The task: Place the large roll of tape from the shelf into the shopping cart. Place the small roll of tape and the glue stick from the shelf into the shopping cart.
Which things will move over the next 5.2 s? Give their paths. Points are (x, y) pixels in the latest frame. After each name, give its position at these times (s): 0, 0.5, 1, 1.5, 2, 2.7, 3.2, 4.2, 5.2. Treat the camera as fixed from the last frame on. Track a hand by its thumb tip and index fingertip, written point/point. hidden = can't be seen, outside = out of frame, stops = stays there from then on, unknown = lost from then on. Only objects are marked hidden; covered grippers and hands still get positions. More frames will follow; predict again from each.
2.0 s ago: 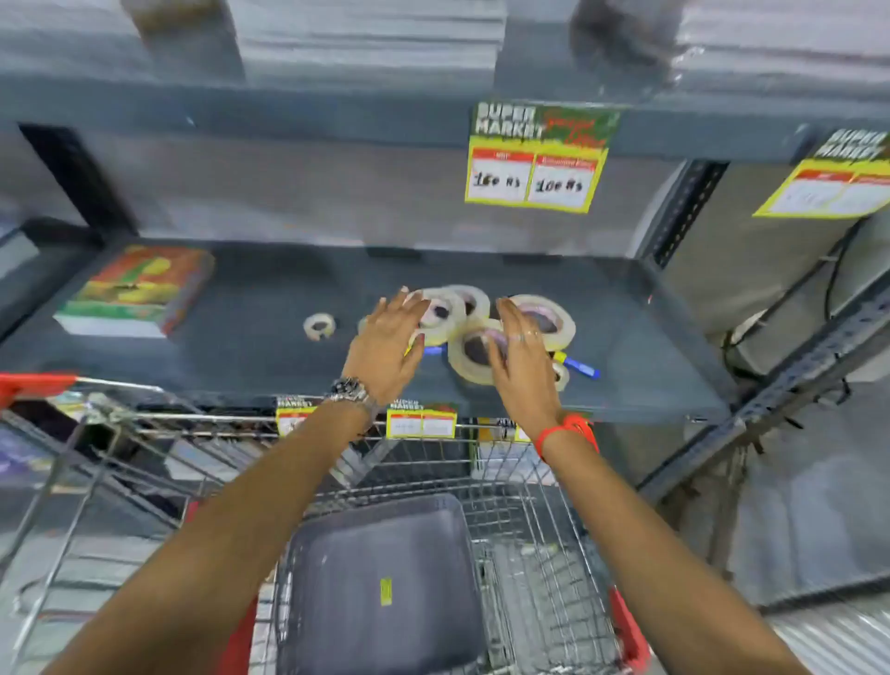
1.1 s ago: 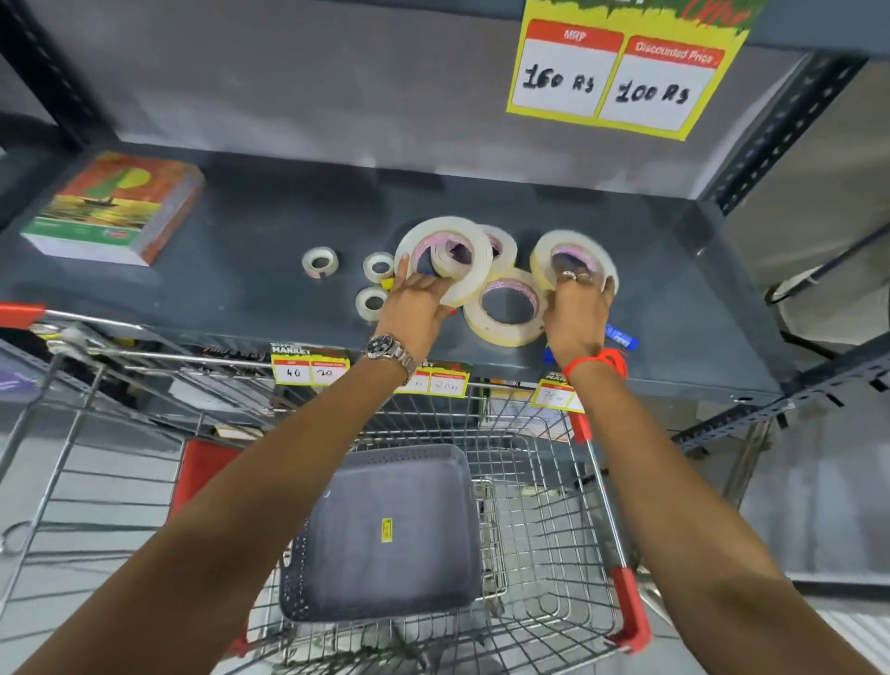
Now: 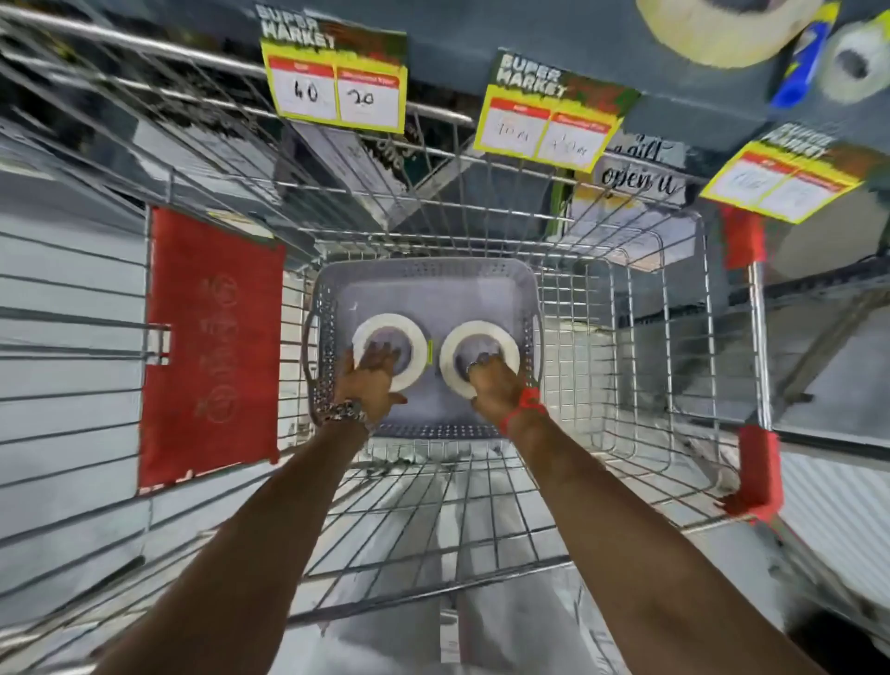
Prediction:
large tape roll: outside outside outside outside (392, 299) (405, 306) stops
large tape roll: (726, 21) outside outside (694, 73) (481, 309) (472, 311) stops
small tape roll: outside outside outside outside outside outside outside (393, 319) (398, 407)
blue glue stick with yellow cap: outside outside outside outside hidden hidden outside (479, 344) (467, 411)
left hand: (403, 394)/(392, 343) outside outside (533, 22)/outside (388, 351)/(394, 324) (416, 329)/(416, 288) outside (407, 337)/(399, 321) outside
right hand: (480, 384)/(477, 368) outside (720, 16)/(710, 3) (663, 172)/(687, 110) (473, 354)/(472, 340) (496, 336)/(487, 319) outside (491, 350)/(484, 347) outside

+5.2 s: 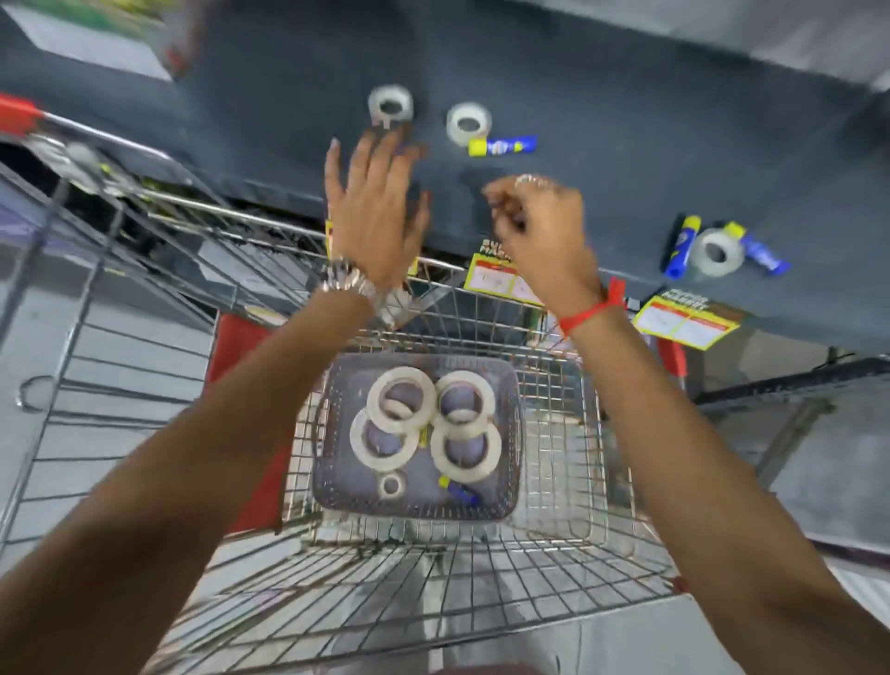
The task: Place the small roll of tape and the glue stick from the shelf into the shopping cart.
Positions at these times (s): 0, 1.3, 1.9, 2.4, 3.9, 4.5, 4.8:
small tape roll: (469, 124) (384, 415) hidden hidden hidden hidden hidden
blue glue stick with yellow cap: (503, 145) (455, 441) (463, 478) (459, 488) stops
blue glue stick with yellow cap: (683, 246) (683, 246) (683, 246) (683, 246) (425, 472) (416, 472) (411, 472)
blue glue stick with yellow cap: (756, 248) (756, 248) (756, 248) (756, 248) (480, 476) (473, 443) (473, 443)
left hand: (424, 195)/(416, 148) (397, 425)/(392, 413) (410, 473)/(405, 434) (610, 297)/(608, 258) (422, 465)/(414, 458) (479, 426)/(466, 403) (566, 334)/(562, 299)
right hand: (504, 209)/(485, 190) (464, 437)/(466, 435) (486, 449)/(480, 440) (697, 280)/(689, 247) (492, 475)/(491, 468) (524, 427)/(512, 419) (669, 296)/(660, 268)

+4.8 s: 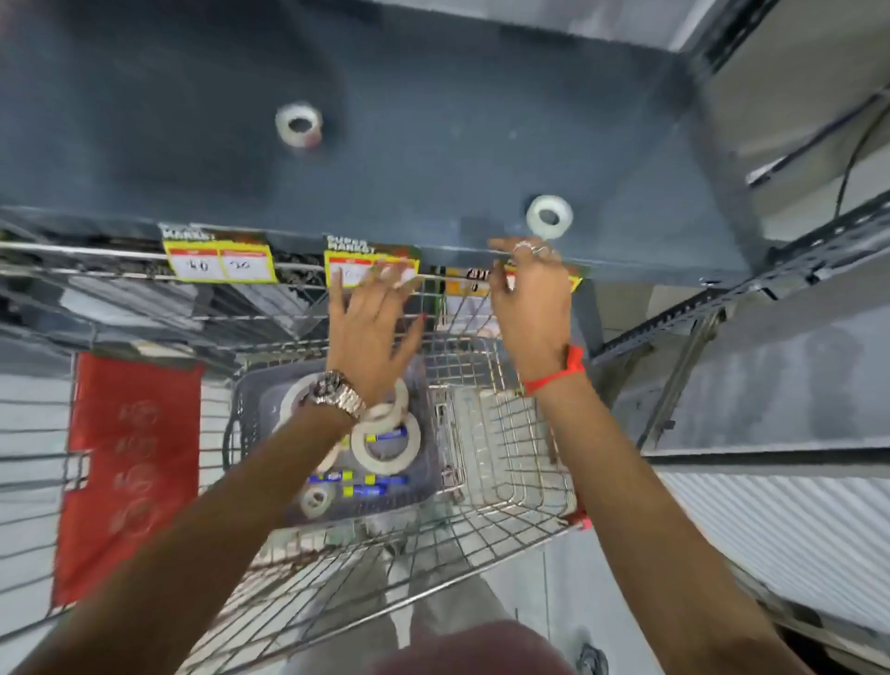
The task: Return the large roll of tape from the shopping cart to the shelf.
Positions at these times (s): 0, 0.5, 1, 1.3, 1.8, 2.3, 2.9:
small tape roll: (298, 124) (297, 124) (315, 161) (298, 245) (278, 341) (266, 405) (266, 405)
small tape roll: (549, 216) (537, 212) (429, 232) (389, 351) (347, 475) stops
left hand: (421, 316)/(415, 283) (334, 160)/(306, 116) (295, 182)/(301, 166) (297, 404)/(312, 394) (298, 480)/(313, 457) (326, 447)/(318, 419) (316, 434)/(310, 411)
right hand: (503, 264)/(494, 240) (547, 227)/(538, 217) (425, 256)/(424, 230) (369, 412)/(368, 395) (361, 466)/(364, 457) (374, 435)/(375, 420) (366, 452)/(381, 432)

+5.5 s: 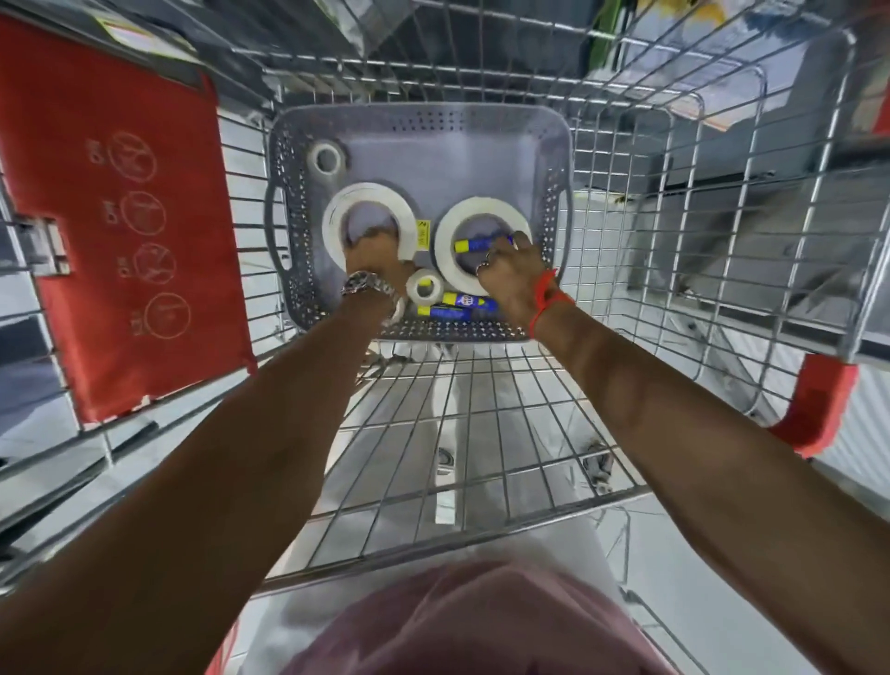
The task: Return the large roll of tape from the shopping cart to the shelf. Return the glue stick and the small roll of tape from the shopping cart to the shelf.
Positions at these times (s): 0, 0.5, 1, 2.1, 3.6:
large tape roll: (369, 227) (379, 187) (460, 84) hidden hidden
large tape roll: hidden (494, 201) (659, 139) hidden hidden
blue glue stick with yellow cap: (477, 245) (477, 245) (477, 245) hidden (465, 218)
left hand: (413, 263)/(388, 240) (418, 246)/(394, 210) (501, 226)/(473, 165) outside (391, 263)/(386, 238)

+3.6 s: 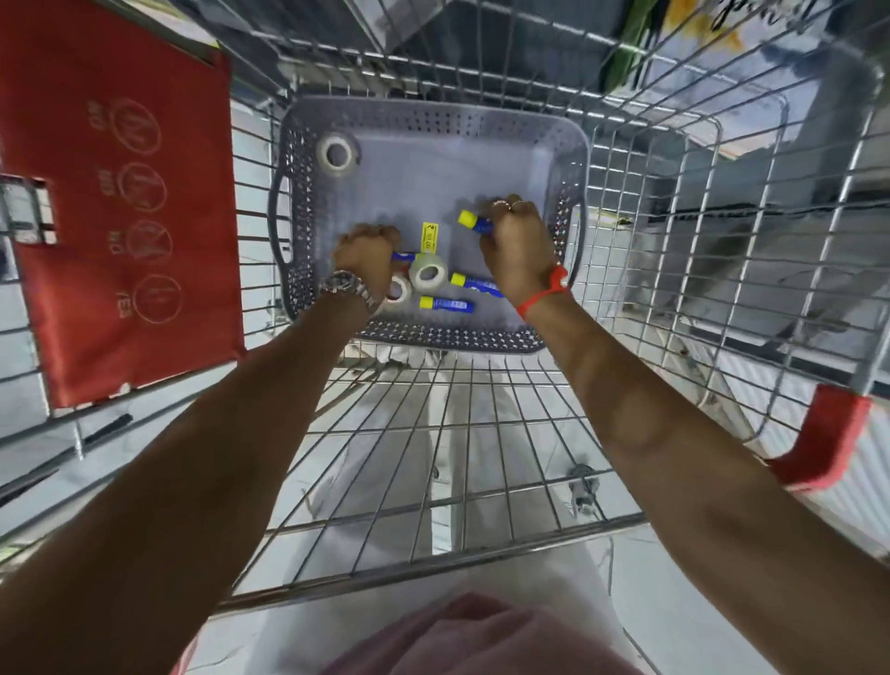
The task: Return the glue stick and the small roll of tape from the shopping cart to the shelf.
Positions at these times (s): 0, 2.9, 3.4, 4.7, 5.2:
blue glue stick with yellow cap: (446, 303) (432, 277) (436, 242) hidden hidden
blue glue stick with yellow cap: (476, 284) (462, 273) (479, 222) hidden hidden
left hand: (395, 264)/(392, 239) (450, 277)/(440, 292) (448, 247)/(432, 254) unknown
right hand: (496, 225)/(484, 200) (468, 268)/(470, 247) (487, 239)/(482, 219) unknown

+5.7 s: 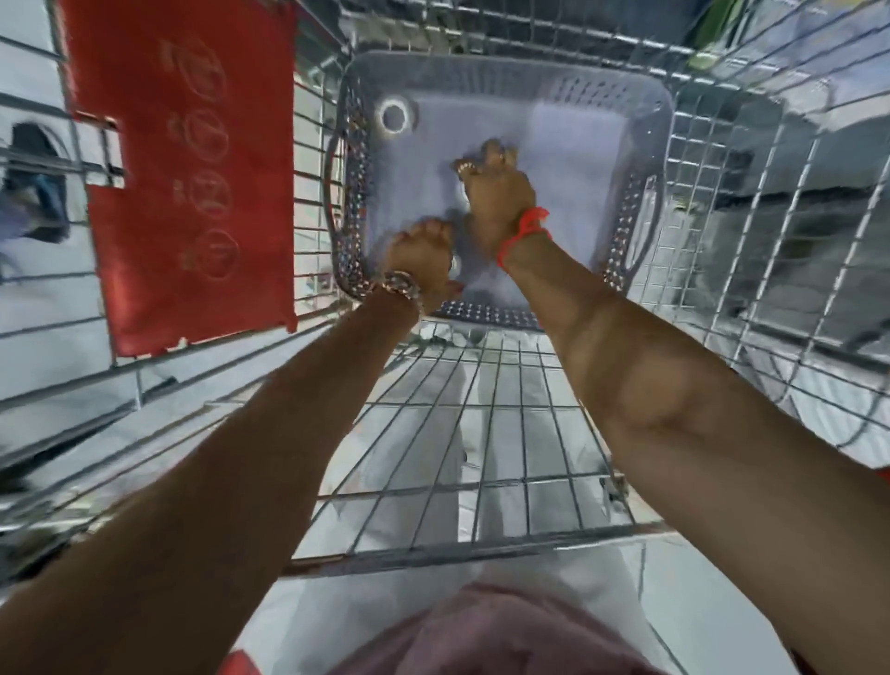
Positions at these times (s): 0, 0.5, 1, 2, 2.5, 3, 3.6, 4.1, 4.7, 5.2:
small tape roll: (416, 264) (416, 264) (416, 264) (416, 264) (416, 238) (416, 219) hidden hidden hidden hidden
small tape roll: (452, 266) (466, 226) outside hidden hidden hidden hidden hidden hidden hidden
small tape roll: (467, 195) (509, 189) outside hidden hidden hidden hidden hidden hidden hidden
left hand: (459, 284)/(442, 224) (455, 239)/(462, 188) outside (396, 4)/outside (442, 234)/(379, 183) (419, 227)/(408, 208) unknown
right hand: (462, 188)/(448, 155) (507, 204)/(507, 159) outside outside (401, 144)/(407, 106) (387, 143)/(407, 117) unknown

